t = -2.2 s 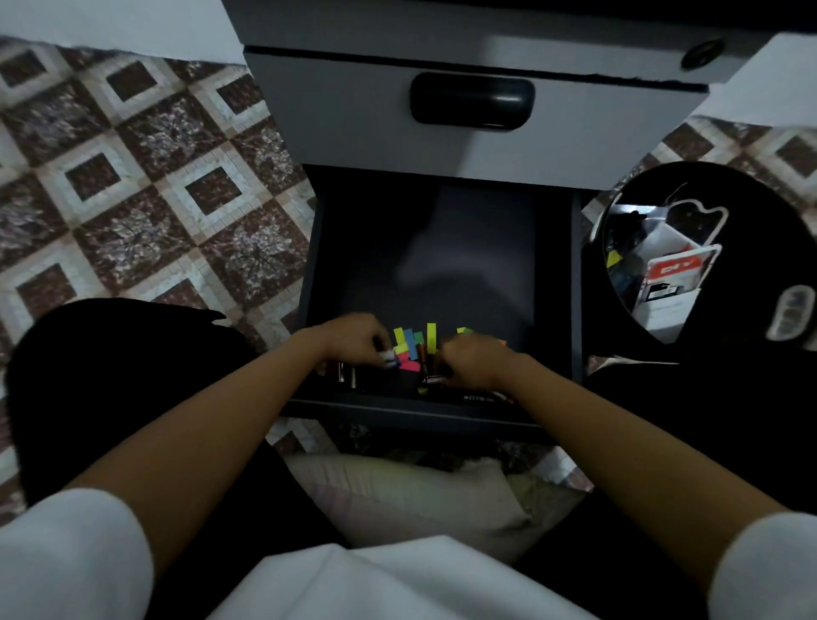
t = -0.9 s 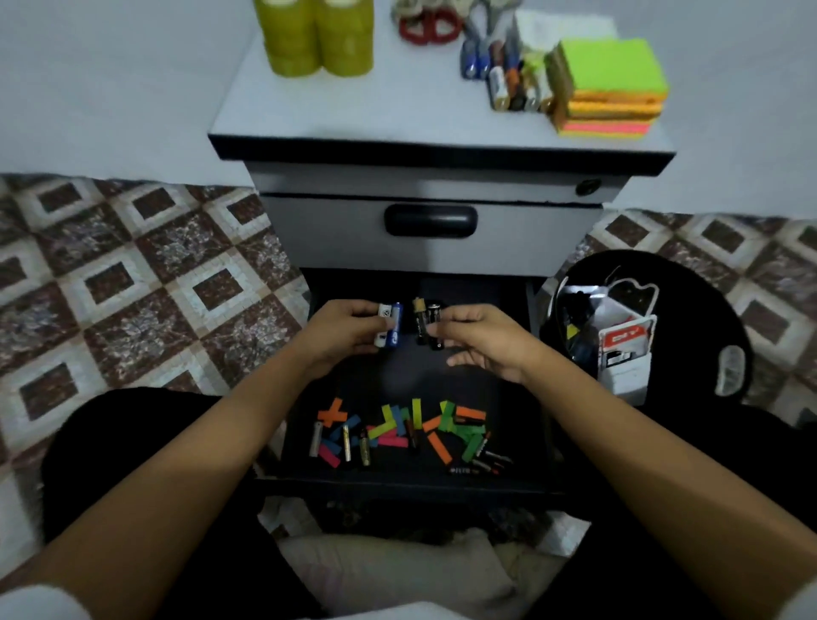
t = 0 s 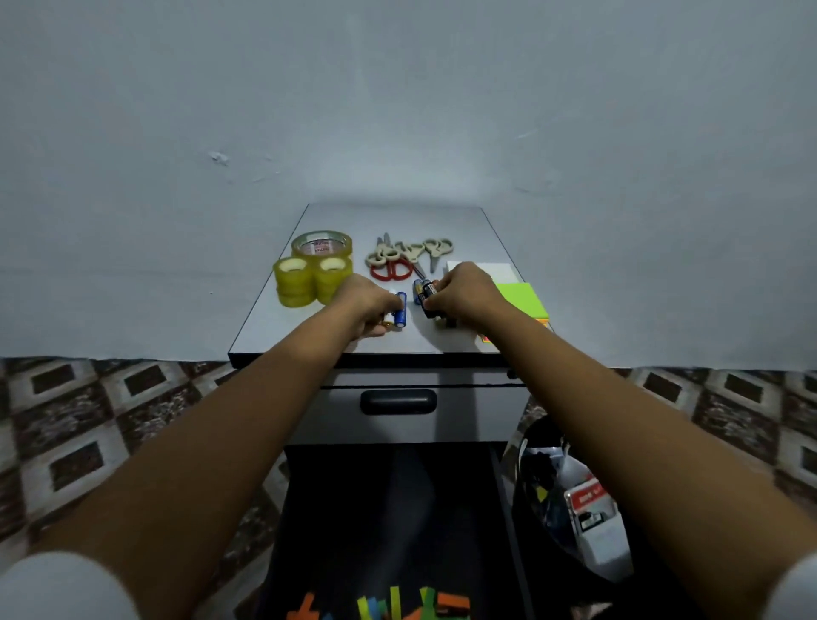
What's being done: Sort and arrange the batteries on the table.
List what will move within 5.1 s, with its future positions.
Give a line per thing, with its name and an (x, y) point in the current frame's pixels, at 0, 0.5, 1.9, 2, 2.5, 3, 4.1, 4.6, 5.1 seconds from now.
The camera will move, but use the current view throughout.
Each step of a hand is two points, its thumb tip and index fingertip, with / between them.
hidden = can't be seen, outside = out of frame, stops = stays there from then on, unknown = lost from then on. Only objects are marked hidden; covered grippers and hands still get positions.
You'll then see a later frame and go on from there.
black and gold battery: (420, 293) hidden (418, 311) (419, 312) (419, 312) (419, 312) hidden hidden hidden
black and silver battery: (431, 294) hidden hidden hidden hidden (427, 320) hidden hidden hidden
olive green battery: outside outside outside outside outside outside outside (352, 582) (330, 541)
left hand: (402, 306)/(392, 304) (405, 308)/(385, 301) (407, 318)/(399, 298) (406, 319)/(398, 298) (399, 323)/(391, 297) (383, 404)/(380, 370) outside (350, 590)/(351, 577) (327, 551)/(327, 545)
right hand: (426, 310)/(435, 303) (422, 308)/(427, 306) (436, 318)/(428, 308) (437, 319)/(429, 309) (426, 322)/(426, 309) (410, 405)/(413, 381) outside outside outside

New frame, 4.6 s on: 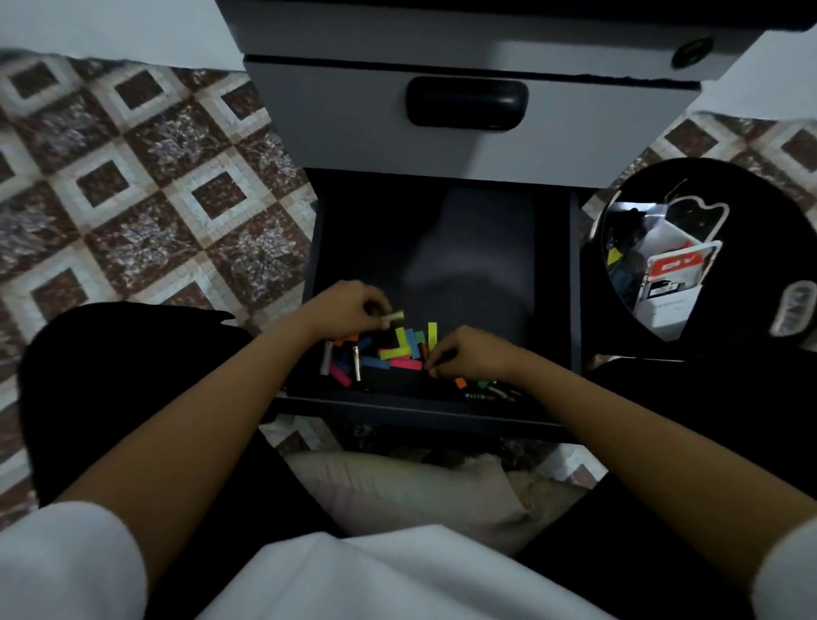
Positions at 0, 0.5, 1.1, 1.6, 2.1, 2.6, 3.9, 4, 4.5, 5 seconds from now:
olive green battery: (392, 317) (367, 277) (396, 329) (414, 337) (432, 345) (338, 269) (316, 264) (317, 262) (354, 206) outside
dark brown battery: (423, 355) (423, 355) (423, 355) (433, 357) (440, 349) (360, 273) (342, 272) (343, 271) (378, 218) outside
slim gold and white battery: (357, 363) (353, 366) (442, 359) (472, 328) (477, 317) (360, 348) (332, 343) (334, 340) (408, 277) outside
white battery: (325, 358) (325, 358) (325, 358) (325, 358) (325, 358) (325, 358) (328, 358) (328, 356) (398, 285) (544, 26)
left hand: (389, 322)/(389, 311) (364, 286)/(365, 281) (391, 330)/(395, 321) (426, 353)/(440, 346) (430, 350)/(428, 345) (360, 274)/(364, 274) (345, 273)/(348, 271) (345, 271)/(349, 267) (377, 217)/(385, 212) outside
right hand: (431, 370)/(425, 367) (355, 356)/(370, 349) (437, 359)/(449, 366) (465, 329)/(476, 336) (468, 317)/(471, 320) (362, 352)/(366, 353) (322, 354)/(328, 355) (322, 353)/(330, 355) (394, 285)/(398, 269) (530, 35)/(532, 3)

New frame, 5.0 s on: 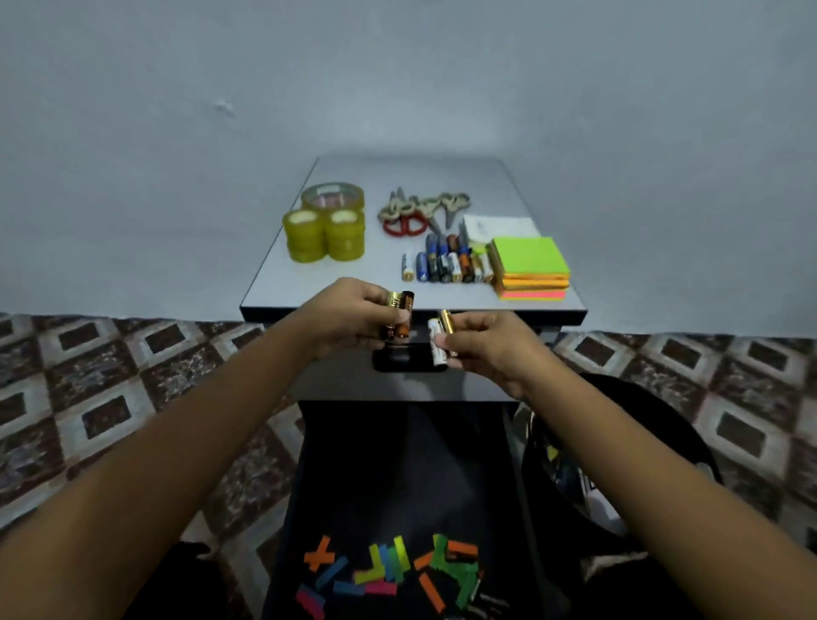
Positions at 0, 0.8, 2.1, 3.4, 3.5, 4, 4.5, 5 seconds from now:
olive green battery: (391, 311) hidden hidden hidden hidden hidden hidden (393, 252)
dark brown battery: (405, 313) (404, 233) (414, 242) hidden hidden hidden hidden (404, 249)
slim gold and white battery: (448, 327) hidden hidden (423, 243) stops
white battery: (437, 341) (422, 244) (423, 243) (414, 242) stops
left hand: (406, 316)/(405, 317) (411, 231)/(401, 222) (403, 237)/(404, 240) (399, 234)/(401, 239) (401, 234)/(400, 243) (402, 236)/(402, 241) (413, 250)/(412, 236) (398, 451)/(404, 424)
right hand: (432, 343)/(431, 329) (416, 233)/(429, 224) (425, 232)/(435, 227) (429, 234)/(429, 228) (429, 232)/(428, 228) (432, 228)/(437, 226) (435, 239)/(433, 237) (435, 455)/(432, 440)

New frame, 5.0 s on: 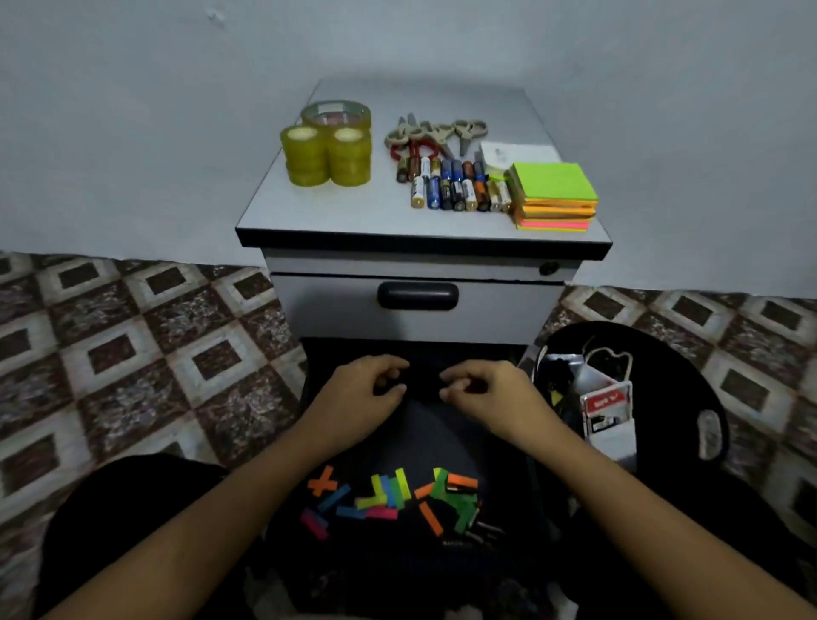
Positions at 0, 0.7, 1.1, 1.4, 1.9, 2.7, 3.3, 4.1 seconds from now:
slim black battery with orange end: hidden (454, 541) (454, 541) (454, 541) (432, 518) (398, 483) (453, 498) hidden
pair of slim black batteries: hidden hidden hidden hidden (467, 483) (452, 484) (462, 436) (471, 417)
left hand: (403, 384)/(410, 357) (417, 475)/(421, 462) (418, 479)/(422, 470) (436, 511)/(441, 515) (457, 534)/(446, 534) (405, 487)/(405, 483) (455, 502)/(452, 503) (489, 518)/(477, 511)
right hand: (441, 388)/(438, 374) (482, 489)/(486, 495) (485, 497)/(485, 500) (478, 492)/(484, 486) (476, 485)/(476, 488) (453, 484)/(456, 482) (458, 438)/(463, 442) (465, 411)/(468, 411)

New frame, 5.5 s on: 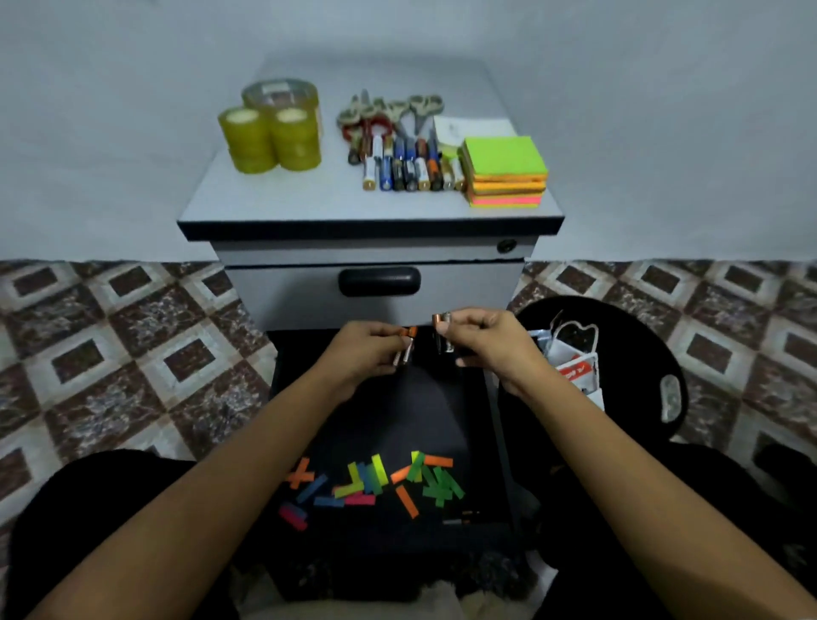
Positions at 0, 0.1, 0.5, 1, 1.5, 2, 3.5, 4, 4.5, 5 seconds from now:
slim black battery with orange end: (401, 348) (402, 319) (403, 212) (399, 211) (395, 210) (404, 208) (422, 205) stops
slim black battery with orange end: (410, 345) (411, 315) (413, 207) (410, 208) (405, 209) (413, 207) (430, 205) stops
pair of slim black batteries: (443, 332) (442, 310) (430, 212) (424, 211) (419, 210) (426, 210) (443, 203) stops
slim black battery with copper end: (470, 513) (470, 513) (470, 513) (470, 513) (470, 513) (470, 513) (470, 513) (470, 513) (470, 513) (460, 487)
left hand: (409, 341)/(414, 338) (411, 311)/(415, 308) (417, 195)/(415, 199) (404, 193)/(392, 194) (386, 189)/(388, 196) (404, 218)/(403, 203) (426, 213)/(420, 195) (388, 249)/(384, 238) (391, 424)/(392, 416) (413, 464)/(414, 457)
right hand: (434, 326)/(440, 327) (435, 301)/(438, 293) (418, 196)/(443, 193) (417, 189)/(435, 185) (425, 188)/(428, 193) (433, 218)/(432, 198) (446, 213)/(449, 192) (435, 265)/(443, 241) (419, 453)/(410, 449) (457, 483)/(458, 488)

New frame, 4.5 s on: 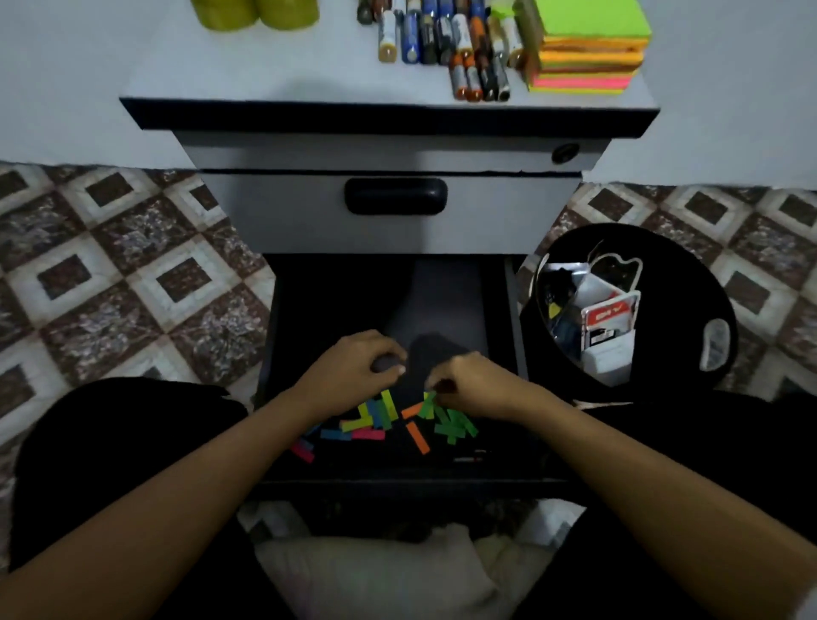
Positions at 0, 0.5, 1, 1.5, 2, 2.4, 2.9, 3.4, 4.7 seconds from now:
slim black battery with orange end: (468, 459) (468, 459) (468, 459) (461, 454) (454, 450) (414, 388) (407, 229) (412, 59) (431, 78)
slim black battery with copper end: (480, 451) (473, 426) (467, 401) (460, 377) (457, 369) (451, 348) (459, 217) (451, 48) (445, 80)
left hand: (405, 363)/(406, 354) (426, 402)/(427, 394) (428, 418)/(432, 410) (458, 441)/(464, 444) (452, 448)/(456, 446) (409, 390)/(417, 387) (405, 232)/(411, 217) (412, 64)/(408, 62) (439, 81)/(434, 61)
right hand: (435, 394)/(424, 388) (472, 422)/(472, 425) (467, 414)/(471, 412) (458, 380)/(452, 375) (456, 373)/(449, 370) (446, 339)/(440, 334) (460, 227)/(454, 205) (460, 49)/(456, 41) (491, 97)/(494, 78)

